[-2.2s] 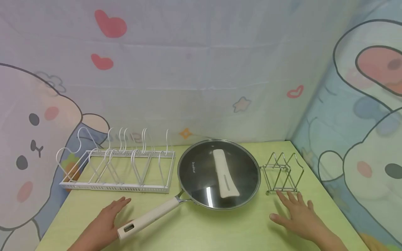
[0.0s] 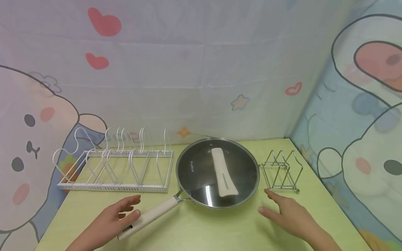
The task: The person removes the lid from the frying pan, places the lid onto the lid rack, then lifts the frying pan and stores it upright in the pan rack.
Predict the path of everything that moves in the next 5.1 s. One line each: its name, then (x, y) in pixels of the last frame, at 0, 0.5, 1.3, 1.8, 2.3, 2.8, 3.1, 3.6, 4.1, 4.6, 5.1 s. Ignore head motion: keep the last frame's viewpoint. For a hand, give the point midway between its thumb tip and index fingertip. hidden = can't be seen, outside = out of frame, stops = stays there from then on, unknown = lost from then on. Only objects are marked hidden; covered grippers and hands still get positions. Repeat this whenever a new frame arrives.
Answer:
left hand: (143, 199) (152, 203) (158, 205) (160, 206) (163, 206) (166, 205) (169, 205) (171, 204) stops
right hand: (256, 194) (255, 192) (252, 191) (251, 192) (247, 190) (243, 189) (240, 186) (232, 176) (224, 169) (216, 166) (213, 166)

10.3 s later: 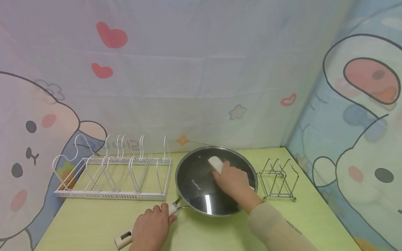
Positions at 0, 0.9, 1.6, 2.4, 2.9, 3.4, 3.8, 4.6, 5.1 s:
glass pan lid with cream handle: (217, 181) (214, 177) (213, 172) (216, 166) (218, 165) (226, 160) (230, 159) (237, 158) (243, 159)
right hand: (218, 167) (219, 164) (218, 161) (221, 161) (222, 160) (226, 157) (231, 159) (235, 158) (239, 160)

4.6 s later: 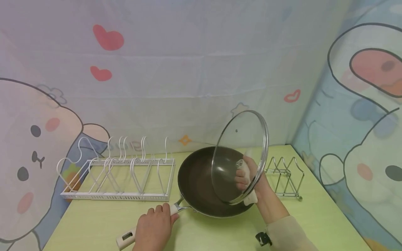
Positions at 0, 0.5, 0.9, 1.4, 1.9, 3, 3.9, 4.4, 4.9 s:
glass pan lid with cream handle: (240, 158) (245, 158) (248, 159) (256, 159) (260, 159) (268, 158) (288, 154) (305, 151) (324, 148)
left hand: (172, 210) (172, 210) (172, 209) (172, 210) (172, 210) (179, 207) (198, 199) (210, 196) (229, 191)
right hand: (238, 157) (241, 159) (243, 159) (248, 158) (250, 158) (257, 158) (274, 154) (288, 151) (303, 148)

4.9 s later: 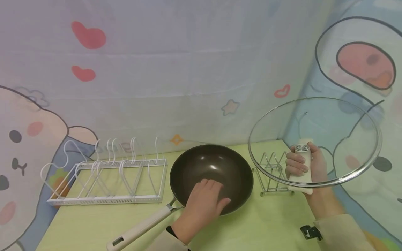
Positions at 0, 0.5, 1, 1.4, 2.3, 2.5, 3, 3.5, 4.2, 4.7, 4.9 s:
glass pan lid with cream handle: (313, 142) (331, 137) (331, 138) (331, 138) (320, 137) (316, 137) (304, 137) (291, 139) (283, 147) (283, 149) (284, 151)
left hand: (222, 189) (245, 185) (262, 185) (268, 179) (268, 174) (267, 173) stops
right hand: (293, 143) (307, 139) (309, 141) (310, 142) (305, 142) (301, 142) (294, 141) (285, 141) (278, 148) (279, 149) (280, 151)

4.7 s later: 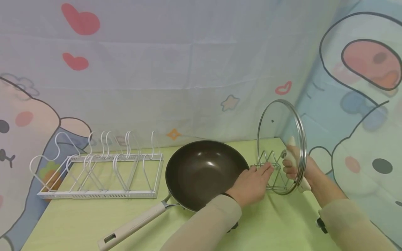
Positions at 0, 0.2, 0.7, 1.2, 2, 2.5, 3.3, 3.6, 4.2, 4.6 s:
left hand: (262, 171) (263, 171) (264, 171) (265, 175) (250, 187) (226, 195) (179, 193) (172, 194) (163, 197) (155, 198)
right hand: (278, 147) (279, 149) (279, 151) (279, 152) (279, 152) (280, 152) (278, 155) (280, 158) (281, 161) (280, 161)

